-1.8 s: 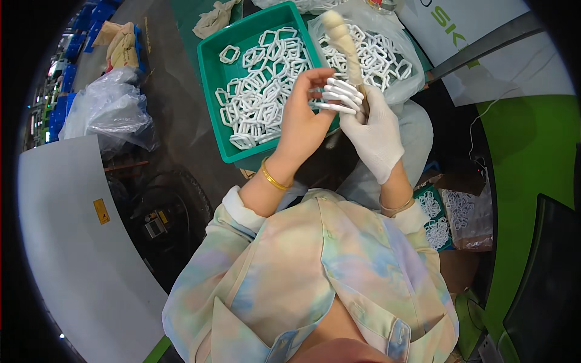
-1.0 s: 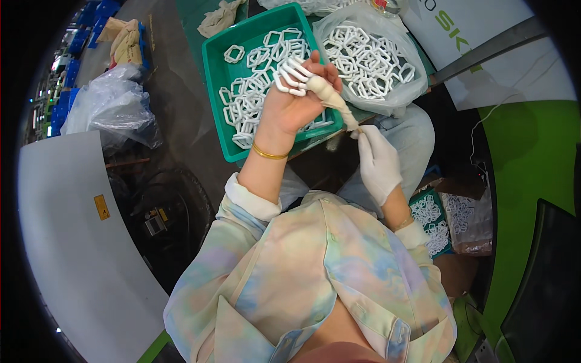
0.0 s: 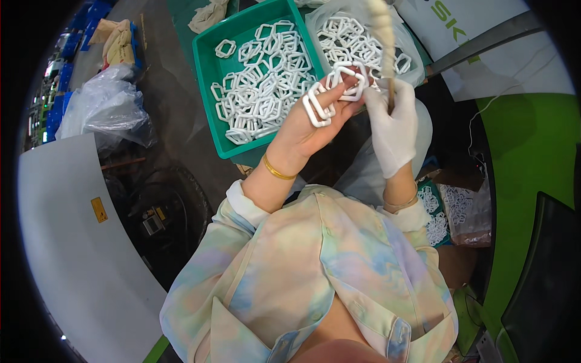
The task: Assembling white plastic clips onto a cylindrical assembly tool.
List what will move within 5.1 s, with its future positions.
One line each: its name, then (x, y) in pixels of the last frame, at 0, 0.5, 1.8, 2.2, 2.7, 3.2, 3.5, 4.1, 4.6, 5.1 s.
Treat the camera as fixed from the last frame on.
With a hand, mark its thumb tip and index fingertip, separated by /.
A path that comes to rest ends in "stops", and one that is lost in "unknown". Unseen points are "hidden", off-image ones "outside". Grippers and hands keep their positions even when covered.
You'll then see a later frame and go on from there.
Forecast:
cloth-wrapped stick tool: (388, 47) (308, 101) (374, 62) (438, 71) (423, 68) (426, 73) (423, 75) (362, 70) (333, 76) (345, 49)
bunch of white plastic clips: (334, 91) (330, 74) (326, 67) hidden hidden hidden hidden hidden hidden hidden
bunch of white plastic clips: hidden hidden hidden hidden hidden hidden (290, 60) (266, 65) (287, 71) (331, 92)
left hand: (344, 85)/(353, 68) (315, 69)/(336, 58) (328, 58)/(337, 41) (340, 38)/outside (308, 90)/(300, 74) (293, 62)/(296, 52) (286, 63)/(289, 54) (259, 69)/(258, 55) (289, 66)/(289, 54) (332, 93)/(332, 70)
right hand: (369, 90)/(377, 87) (344, 124)/(345, 122) (391, 99)/(388, 100) (438, 107)/(427, 110) (428, 105)/(418, 108) (429, 109)/(419, 113) (427, 111)/(417, 115) (380, 107)/(373, 107) (339, 113)/(340, 110) (339, 106)/(348, 89)

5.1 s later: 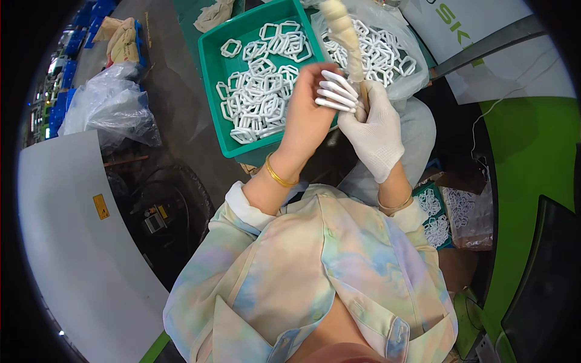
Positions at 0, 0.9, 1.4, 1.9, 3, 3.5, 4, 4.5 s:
cloth-wrapped stick tool: (351, 50) (345, 83) (356, 89) (353, 81) (347, 90) (341, 94) (363, 61) (354, 60)
bunch of white plastic clips: (337, 93) (315, 72) (315, 69) (302, 62) (305, 68) (298, 66) (319, 85) (322, 96)
left hand: (337, 94)/(338, 71) (310, 58)/(315, 47) (303, 60)/(316, 39) (308, 52)/(319, 42) (308, 62)/(322, 46) (312, 58)/(336, 51) (333, 67)/(365, 74) (344, 83)/(369, 79)
right hand: (344, 106)/(354, 90) (364, 125)/(357, 124) (367, 128)/(361, 128) (365, 125)/(359, 125) (372, 131)/(370, 126) (368, 133)/(367, 127) (375, 109)/(372, 103) (355, 107)/(361, 103)

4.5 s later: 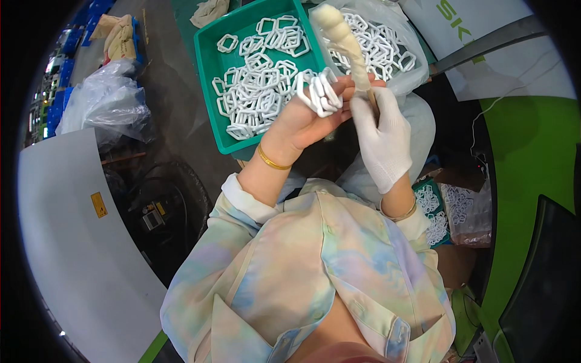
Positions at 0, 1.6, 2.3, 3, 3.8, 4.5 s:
cloth-wrapped stick tool: (352, 54) (379, 53) (377, 58) (412, 49) (446, 75) (441, 76)
bunch of white plastic clips: (320, 92) (334, 83) (327, 61) (366, 43) hidden hidden
left hand: (343, 78)/(368, 74) (336, 83)/(353, 63) (333, 63)/(346, 38) (366, 44)/(374, 31) (371, 63)/(381, 43) (346, 64)/(342, 59)
right hand: (354, 103)/(360, 99) (377, 95)/(382, 99) (397, 98)/(394, 100) (419, 89)/(414, 91) (445, 109)/(435, 111) (441, 110)/(431, 113)

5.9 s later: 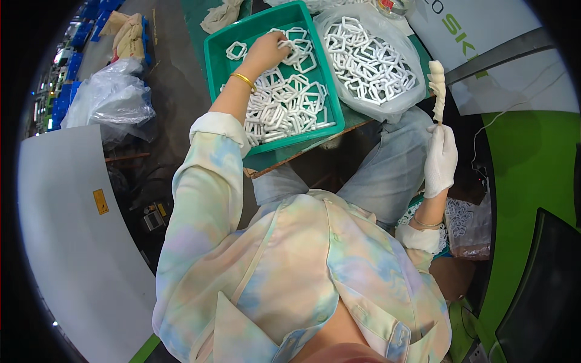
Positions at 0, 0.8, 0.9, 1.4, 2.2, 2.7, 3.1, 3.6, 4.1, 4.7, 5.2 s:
cloth-wrapped stick tool: (439, 93) (428, 89) (424, 88) (341, 80) (371, 66) (370, 86) (379, 61) (388, 66) (350, 72) (357, 87) (317, 98)
bunch of white plastic clips: (285, 44) (306, 59) (301, 61) (320, 74) (346, 98) (327, 85) (342, 106) (340, 98) (345, 105) (333, 98) (342, 96)
left hand: (292, 51)/(287, 43) (300, 59)/(303, 50) (294, 59)/(298, 49) (312, 77)/(322, 60) (338, 93)/(346, 79) (334, 72)/(348, 72) (351, 92)/(372, 89) (346, 89)/(367, 75) (354, 96)/(371, 82) (338, 93)/(348, 80) (341, 98)/(349, 95)
right hand: (438, 128)/(430, 130) (430, 124)/(421, 129) (426, 125)/(417, 128) (354, 119)/(350, 118) (363, 113)/(370, 103) (380, 125)/(379, 118) (364, 110)/(364, 108) (375, 112)/(379, 111) (355, 113)/(367, 109) (378, 124)/(376, 122) (320, 136)/(335, 131)

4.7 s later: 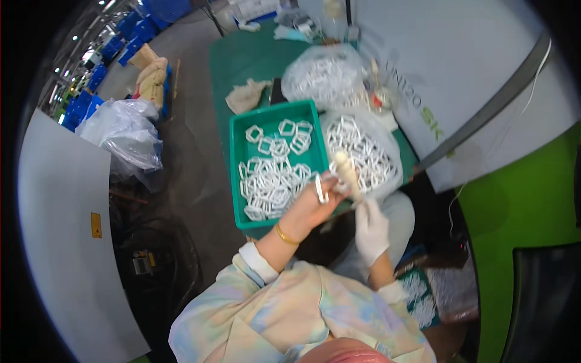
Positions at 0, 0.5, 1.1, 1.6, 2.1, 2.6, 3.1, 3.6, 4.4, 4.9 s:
cloth-wrapped stick tool: (350, 176) (319, 184) (301, 196) (312, 184) (298, 186) (298, 186) (304, 187) (304, 186) (284, 191) (290, 188)
bunch of white plastic clips: (330, 184) (337, 183) (315, 167) (330, 181) (319, 182) (316, 184) (320, 182) (319, 183) (300, 189) (304, 183)
left hand: (335, 181)/(343, 170) (336, 185)/(343, 182) (312, 172)/(319, 161) (329, 183)/(337, 177) (317, 184)/(324, 175) (318, 185)/(323, 177) (318, 186)/(323, 176) (319, 185)/(322, 181) (302, 190)/(308, 185) (308, 188)/(312, 176)
right hand: (364, 205)/(362, 203) (319, 213)/(331, 210) (320, 217)/(320, 216) (319, 211)/(324, 210) (305, 213)/(313, 212) (307, 212)/(313, 211) (311, 214)/(318, 215) (309, 214)/(316, 213) (292, 220)/(302, 220) (299, 219)/(308, 222)

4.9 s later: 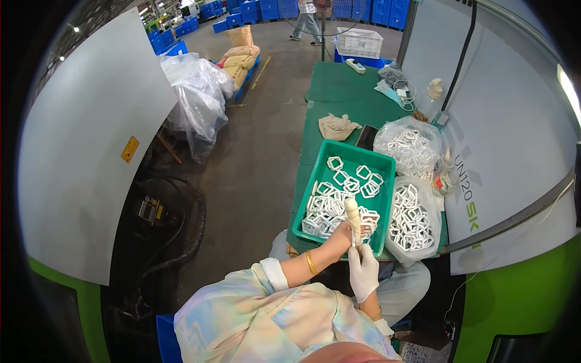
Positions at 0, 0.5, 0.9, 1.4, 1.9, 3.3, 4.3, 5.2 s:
cloth-wrapped stick tool: (355, 221) (364, 220) (354, 222) (351, 225) (344, 224) (394, 226) (389, 227) (432, 233)
bunch of white plastic clips: (366, 222) (369, 226) (365, 219) (363, 218) (358, 216) (372, 218) (367, 213) (394, 216)
left hand: (367, 227)/(371, 220) (368, 231)/(374, 225) (365, 221)/(369, 214) (361, 219)/(363, 211) (356, 217)/(358, 209) (373, 215)/(381, 210) (368, 206)/(384, 202) (397, 215)/(406, 209)
right hand: (351, 248)/(355, 255) (361, 245)/(362, 251) (354, 248)/(354, 251) (355, 249)/(351, 252) (348, 249)/(344, 252) (396, 252)/(392, 251) (389, 255)/(385, 257) (424, 259)/(419, 259)

